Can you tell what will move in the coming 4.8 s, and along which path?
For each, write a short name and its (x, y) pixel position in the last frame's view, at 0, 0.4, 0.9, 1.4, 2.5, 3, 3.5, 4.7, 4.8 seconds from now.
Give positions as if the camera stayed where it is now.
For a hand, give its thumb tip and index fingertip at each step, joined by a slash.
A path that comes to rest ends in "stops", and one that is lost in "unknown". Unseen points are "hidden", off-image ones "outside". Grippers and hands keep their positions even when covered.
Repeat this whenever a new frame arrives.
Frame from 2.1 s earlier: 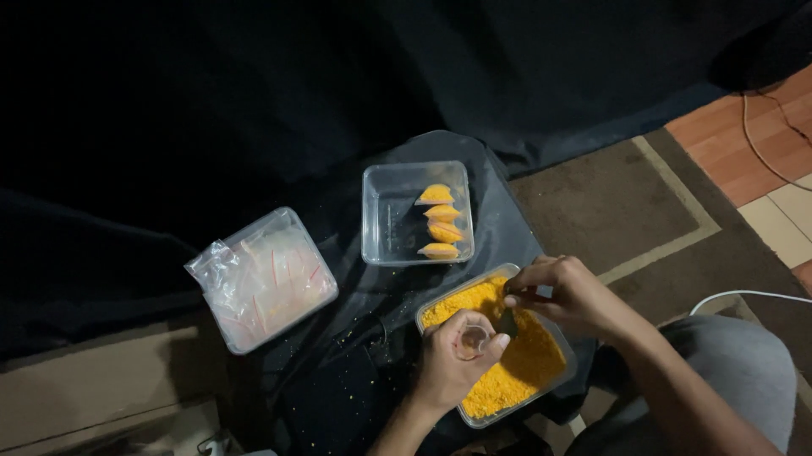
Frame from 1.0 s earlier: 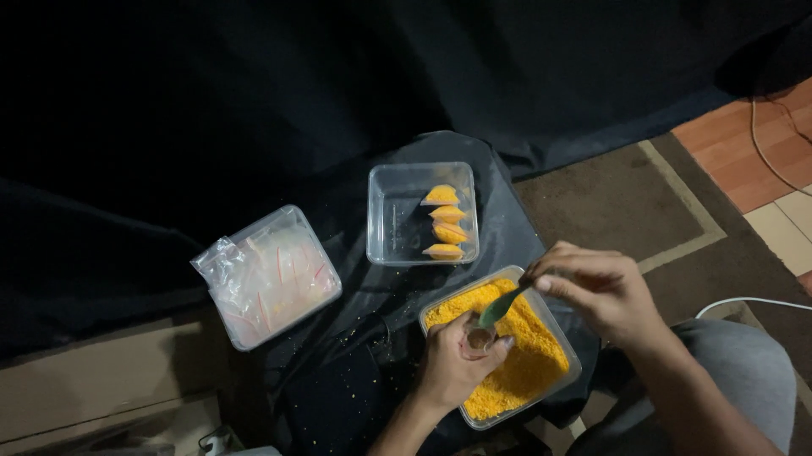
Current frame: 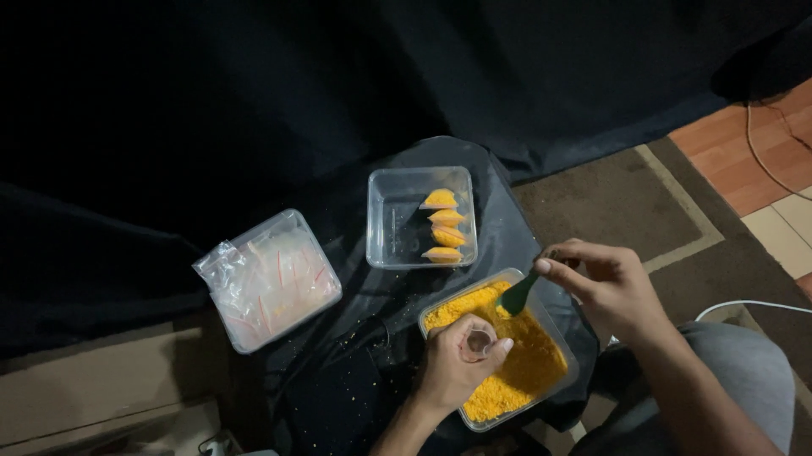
green plastic spoon: (527, 282) (518, 282) (516, 308) (514, 294) (526, 284) (516, 285) (520, 316) (532, 279) (521, 294)
right hand: (542, 271)/(533, 269) (541, 276)/(529, 270) (517, 299)/(510, 289) (537, 286)/(526, 279) (534, 274)/(528, 270) (540, 284)/(529, 269) (522, 307)/(514, 300) (549, 275)/(541, 267) (547, 286)/(538, 280)

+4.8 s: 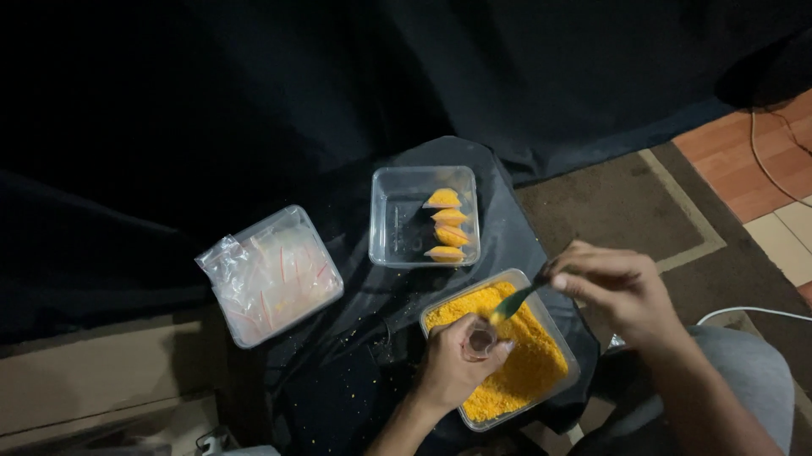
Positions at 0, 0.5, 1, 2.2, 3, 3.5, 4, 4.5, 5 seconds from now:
green plastic spoon: (525, 293) (520, 310) (530, 285) (528, 283) (524, 295) (532, 286) (521, 294) (525, 307) (531, 285)
right hand: (551, 286)/(542, 279) (520, 304)/(511, 298) (543, 277)/(534, 271) (533, 280)/(527, 269) (534, 289)/(524, 278) (538, 281)/(533, 273) (551, 288)/(541, 275) (529, 303)/(520, 293) (554, 275)/(544, 269)

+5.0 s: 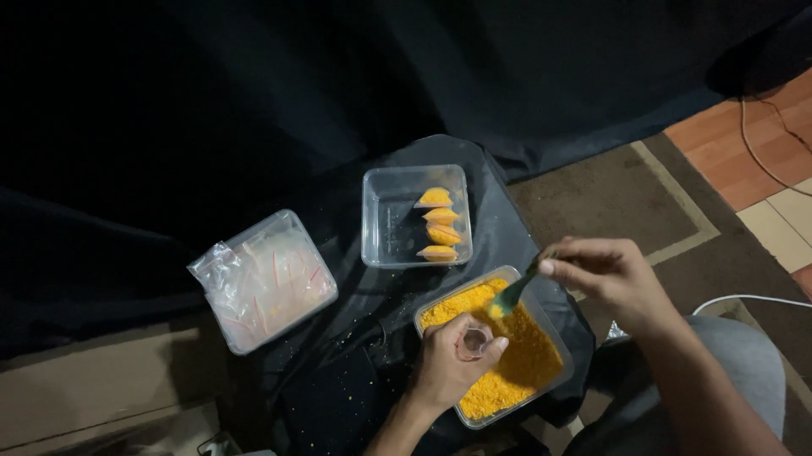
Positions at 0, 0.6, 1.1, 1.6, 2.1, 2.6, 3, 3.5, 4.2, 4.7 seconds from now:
green plastic spoon: (521, 282) (515, 313) (517, 290) (516, 292) (519, 280) (508, 298) (510, 312) (524, 283) (518, 274) (512, 290)
right hand: (544, 271)/(534, 266) (519, 304)/(508, 295) (516, 283)/(512, 283) (519, 282)/(513, 286) (523, 274)/(522, 274) (532, 285)/(522, 282) (516, 306)/(508, 299) (531, 276)/(528, 273) (533, 276)/(523, 264) (515, 286)/(509, 278)

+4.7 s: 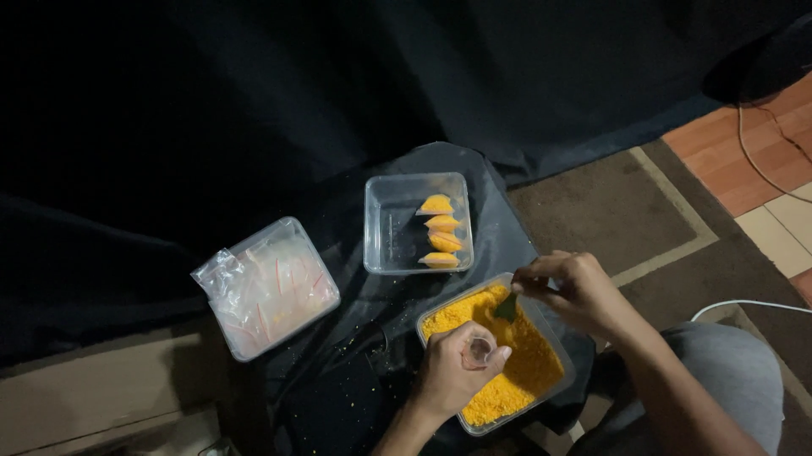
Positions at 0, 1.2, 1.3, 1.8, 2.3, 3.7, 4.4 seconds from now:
green plastic spoon: (513, 296) (497, 319) (499, 318) (505, 315) (513, 296) (527, 292) (516, 318)
right hand: (516, 293)/(509, 284) (504, 308)/(496, 306) (503, 310)/(496, 308) (511, 306)/(503, 300) (541, 285)/(528, 279) (536, 284)/(528, 281) (526, 311)/(514, 304)

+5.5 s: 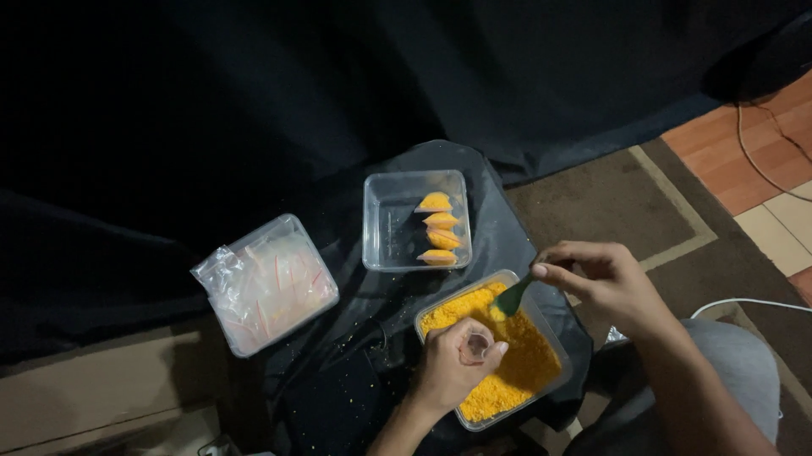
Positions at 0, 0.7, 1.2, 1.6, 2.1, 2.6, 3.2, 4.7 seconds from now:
green plastic spoon: (521, 286) (508, 312) (509, 336) (515, 326) (521, 309) (528, 294) (510, 286) (518, 286)
right hand: (538, 276)/(527, 275) (514, 306)/(506, 301) (513, 329)/(505, 324) (519, 321)/(510, 316) (526, 302)/(516, 294) (535, 286)/(529, 278) (535, 281)/(523, 275) (530, 282)/(520, 274)

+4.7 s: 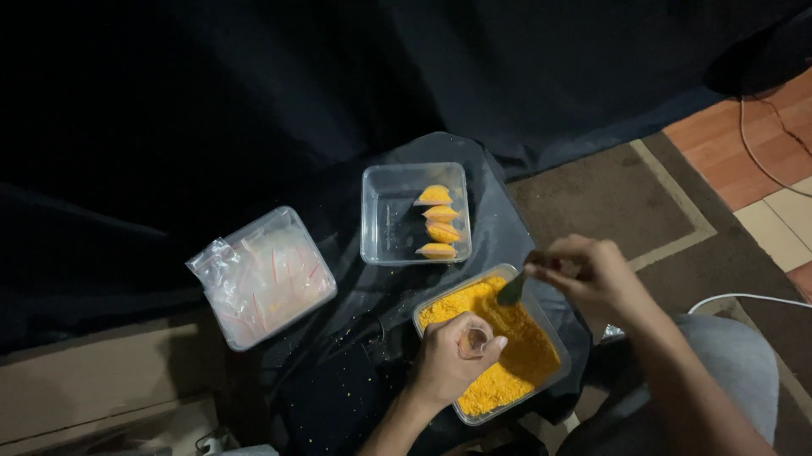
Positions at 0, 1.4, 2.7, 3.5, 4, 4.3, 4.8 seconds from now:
green plastic spoon: (519, 280) (524, 281) (517, 300) (517, 285) (510, 313) (510, 319) (510, 319)
right hand: (531, 276)/(521, 268) (533, 275)/(528, 270) (521, 295)/(513, 289) (536, 276)/(526, 277) (514, 306)/(505, 301) (512, 312)/(501, 304) (513, 314)/(502, 307)

